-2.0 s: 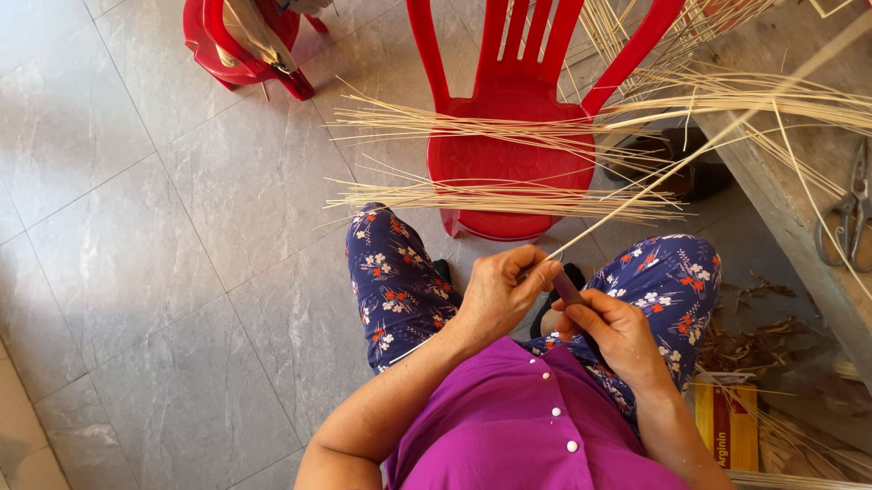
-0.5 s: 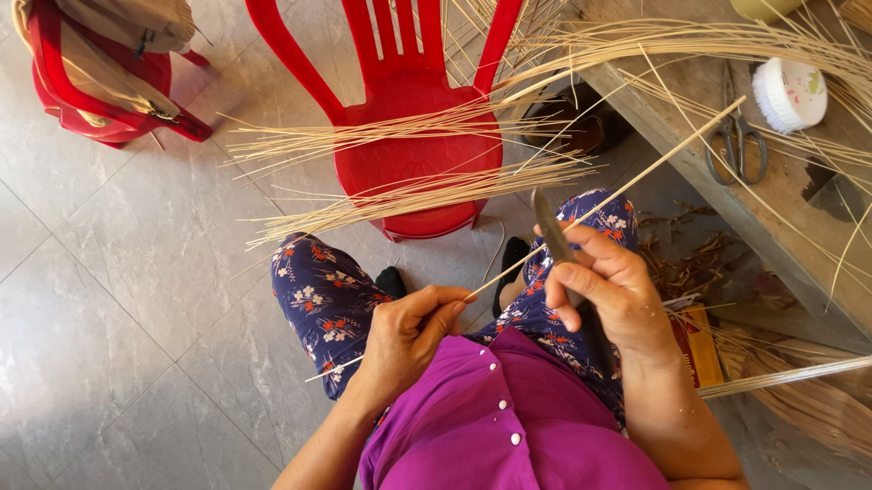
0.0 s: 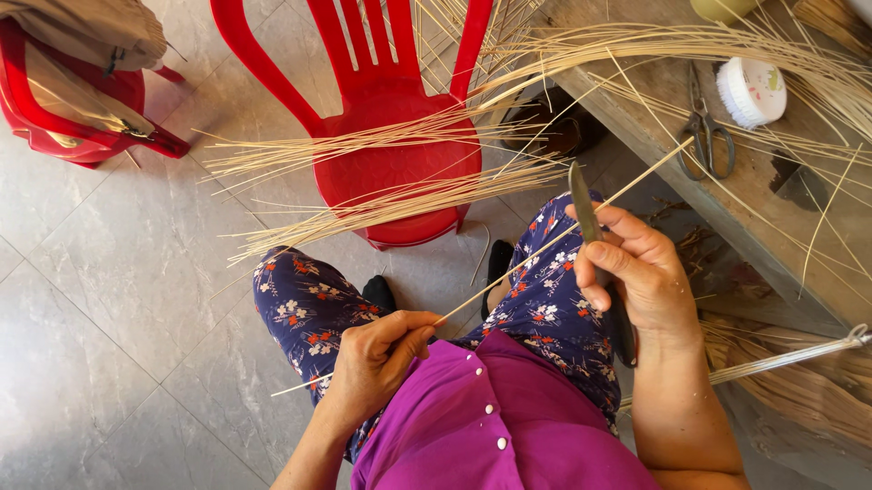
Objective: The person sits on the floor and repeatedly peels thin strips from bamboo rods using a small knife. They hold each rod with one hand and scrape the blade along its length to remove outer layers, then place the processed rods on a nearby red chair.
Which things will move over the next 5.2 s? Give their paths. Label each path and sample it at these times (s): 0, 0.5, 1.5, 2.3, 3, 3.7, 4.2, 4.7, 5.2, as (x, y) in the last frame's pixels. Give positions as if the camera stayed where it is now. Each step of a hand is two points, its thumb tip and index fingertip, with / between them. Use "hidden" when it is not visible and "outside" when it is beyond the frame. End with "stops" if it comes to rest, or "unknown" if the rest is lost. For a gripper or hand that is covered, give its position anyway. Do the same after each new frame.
small knife with black handle: (604, 269) (658, 244) (571, 309) (531, 303) (548, 299) (563, 283) (546, 293) (531, 296) (547, 282)
thin bamboo strip: (488, 287) (478, 295) (524, 271) (521, 259) (528, 249) (537, 246) (542, 237) (553, 223) (552, 205)
left hand: (426, 330)/(434, 320) (418, 335)/(426, 324) (488, 296)/(493, 283) (462, 305)/(464, 293) (468, 296)/(471, 285) (457, 308)/(462, 299) (470, 298)/(475, 282) (467, 297)/(470, 288) (444, 302)/(446, 296)
right hand: (595, 246)/(576, 214) (661, 217)/(647, 182) (564, 292)/(543, 239) (518, 287)/(497, 263) (539, 284)/(519, 247) (551, 266)/(531, 241) (536, 278)/(515, 245) (521, 285)/(501, 259) (536, 270)/(517, 226)

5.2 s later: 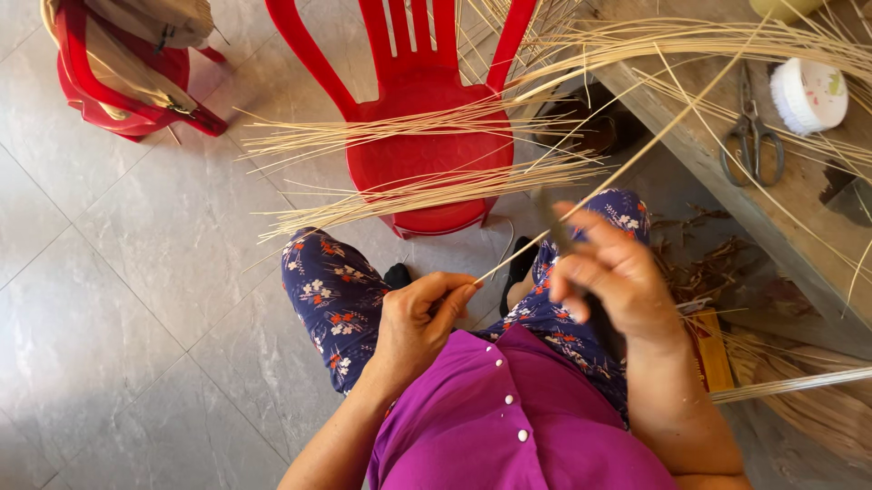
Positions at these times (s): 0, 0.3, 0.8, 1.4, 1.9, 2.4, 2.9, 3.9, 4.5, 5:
small knife with black handle: (578, 278) (586, 277) (570, 280) (580, 283) (531, 301) (555, 286) (522, 306) (525, 301) (574, 271) (516, 305)
thin bamboo strip: (589, 199) (594, 217) (594, 208) (602, 222) (613, 190) (608, 188) (594, 198) (628, 184) (632, 175) (642, 172)
left hand: (470, 291)/(472, 285) (480, 288)/(485, 278) (479, 292)/(484, 284) (483, 293)/(487, 275) (485, 290)/(493, 272) (479, 288)/(488, 269) (487, 284)/(490, 271) (472, 284)/(481, 283) (455, 289)/(467, 288) (473, 285)/(475, 282)
right hand: (567, 265)/(550, 219) (576, 267)/(560, 226) (561, 267)/(543, 240) (567, 273)/(550, 231) (521, 294)/(502, 255) (544, 279)/(527, 235) (516, 304)/(497, 256) (512, 294)/(492, 259) (563, 259)/(548, 213) (507, 303)/(485, 268)

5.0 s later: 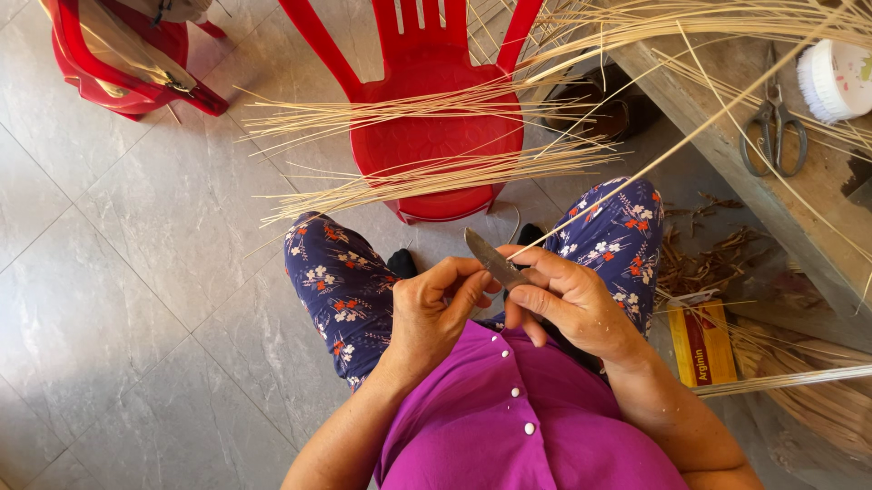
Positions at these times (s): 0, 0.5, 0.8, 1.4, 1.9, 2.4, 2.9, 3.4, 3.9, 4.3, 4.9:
small knife with black handle: (527, 294) (588, 262) (557, 276) (520, 304) (567, 258) (531, 281) (575, 241) (582, 262) (651, 237) (693, 224) (642, 231)
thin bamboo strip: (661, 159) (640, 177) (654, 173) (620, 216) (623, 168) (628, 133) (598, 172) (559, 221) (499, 233) (479, 233) (464, 268)
left hand: (484, 274)/(486, 270) (462, 279)/(469, 274) (454, 280)/(459, 274) (480, 282)/(484, 270) (450, 282)/(457, 272) (492, 266)/(496, 242) (434, 283)/(447, 278) (453, 287)/(467, 273) (374, 280)/(384, 271) (350, 278)/(358, 266) (470, 272)/(480, 269)
right hand: (518, 293)/(496, 257) (581, 250)/(562, 214) (551, 271)/(532, 226) (506, 295)/(484, 254) (562, 249)/(543, 215) (519, 273)/(497, 234) (565, 230)/(546, 197) (576, 249)/(561, 215) (649, 207)/(634, 175) (701, 195)/(687, 161) (640, 214)/(620, 179)

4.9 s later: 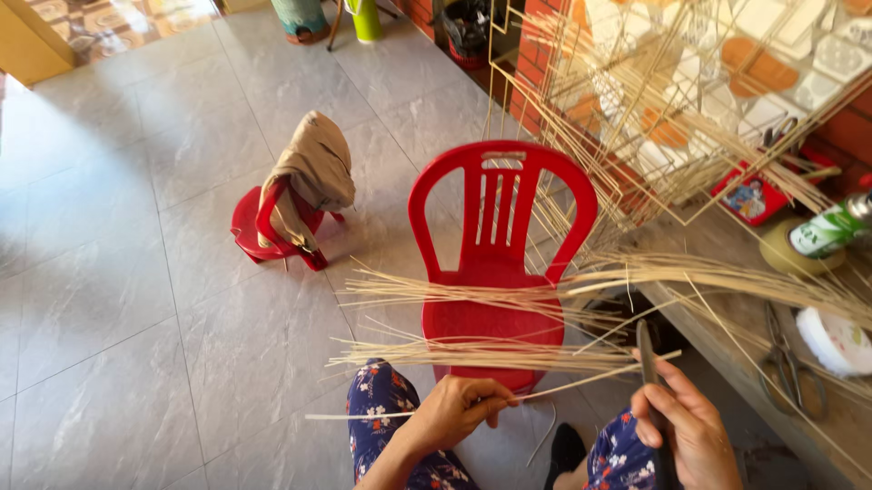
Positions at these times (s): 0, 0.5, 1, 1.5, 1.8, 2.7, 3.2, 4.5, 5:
small knife with black handle: (657, 408) (645, 412) (661, 413) (683, 433) (678, 417) (678, 417) (674, 412) (637, 464) (583, 457)
thin bamboo strip: (497, 402) (471, 382) (461, 384) (453, 260) hidden hidden hidden hidden hidden
thin bamboo strip: hidden hidden hidden hidden hidden hidden (465, 305) (571, 357) (601, 402)
left hand: (504, 403)/(513, 404) (481, 381)/(485, 377) (482, 385)/(487, 378) (483, 272)/(491, 266) (506, 267)/(513, 264) (471, 313)/(472, 314) (468, 305)/(466, 304) (548, 372)/(548, 367) (549, 431)/(552, 425)
right hand: (654, 392)/(638, 358) (645, 401)/(636, 352) (661, 394)/(647, 362) (691, 409)/(684, 381) (688, 400)/(676, 372) (690, 401)/(679, 376) (686, 392)/(674, 369) (637, 451)/(618, 395) (583, 454)/(565, 409)

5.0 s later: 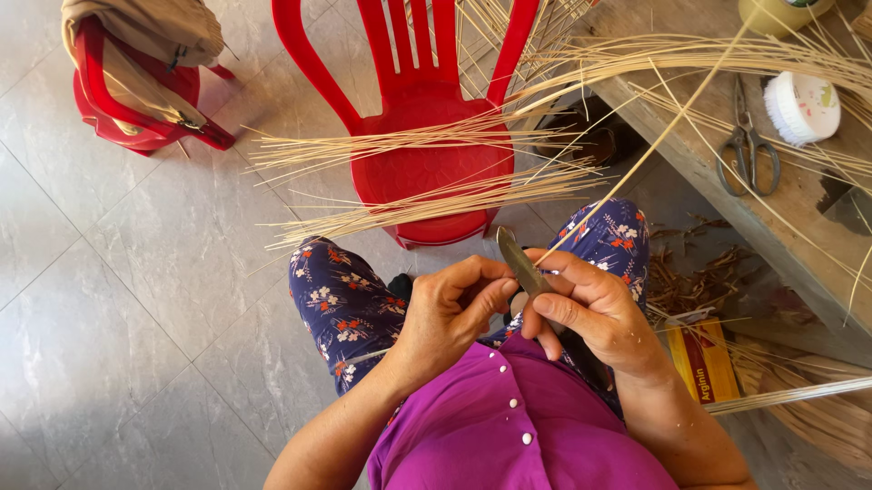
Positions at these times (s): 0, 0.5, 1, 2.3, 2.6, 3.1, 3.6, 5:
small knife with black handle: (548, 302) (573, 293) (612, 279) (656, 284) (558, 305) (588, 288) (657, 262) (566, 266)
thin bamboo strip: (561, 242) (562, 254) (539, 275) (588, 179) (644, 201) (608, 221) (546, 272) (526, 199)
left hand: (509, 286)/(512, 279) (481, 307)/(485, 309) (452, 323)/(456, 322) (469, 279)/(481, 285) (505, 284)/(514, 291) (489, 298)/(496, 306) (467, 312)/(470, 319) (455, 213)/(464, 199)
right hand: (548, 300)/(524, 259) (570, 287)/(547, 252) (609, 268)/(583, 238) (657, 267)/(641, 217) (551, 299)/(525, 260) (575, 273)/(551, 249) (655, 237)/(633, 208) (565, 251)/(550, 192)

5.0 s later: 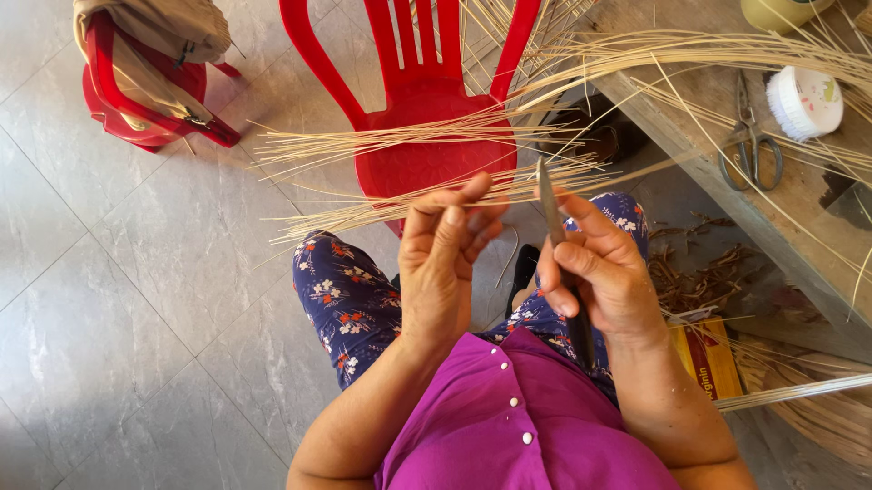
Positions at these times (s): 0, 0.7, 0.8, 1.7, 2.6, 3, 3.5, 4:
small knife with black handle: (565, 263) (544, 283) (539, 283) (629, 234) (752, 197) (571, 284) (531, 290) (583, 264)
thin bamboo strip: (525, 197) (560, 209) (574, 202) (562, 224) (463, 269) (475, 251) (584, 203) (578, 217)
left hand: (455, 211)/(464, 198) (488, 265)/(495, 253) (489, 269)/(495, 258) (432, 301)/(439, 294) (417, 295)/(418, 283) (463, 267)/(467, 265) (494, 274)/(496, 271) (462, 297)/(465, 294)
right hand: (565, 248)/(549, 190) (538, 270)/(516, 228) (535, 271)/(514, 234) (627, 214)/(604, 183) (775, 155)/(772, 120) (567, 272)/(548, 227) (525, 281)/(506, 253) (574, 251)/(550, 225)

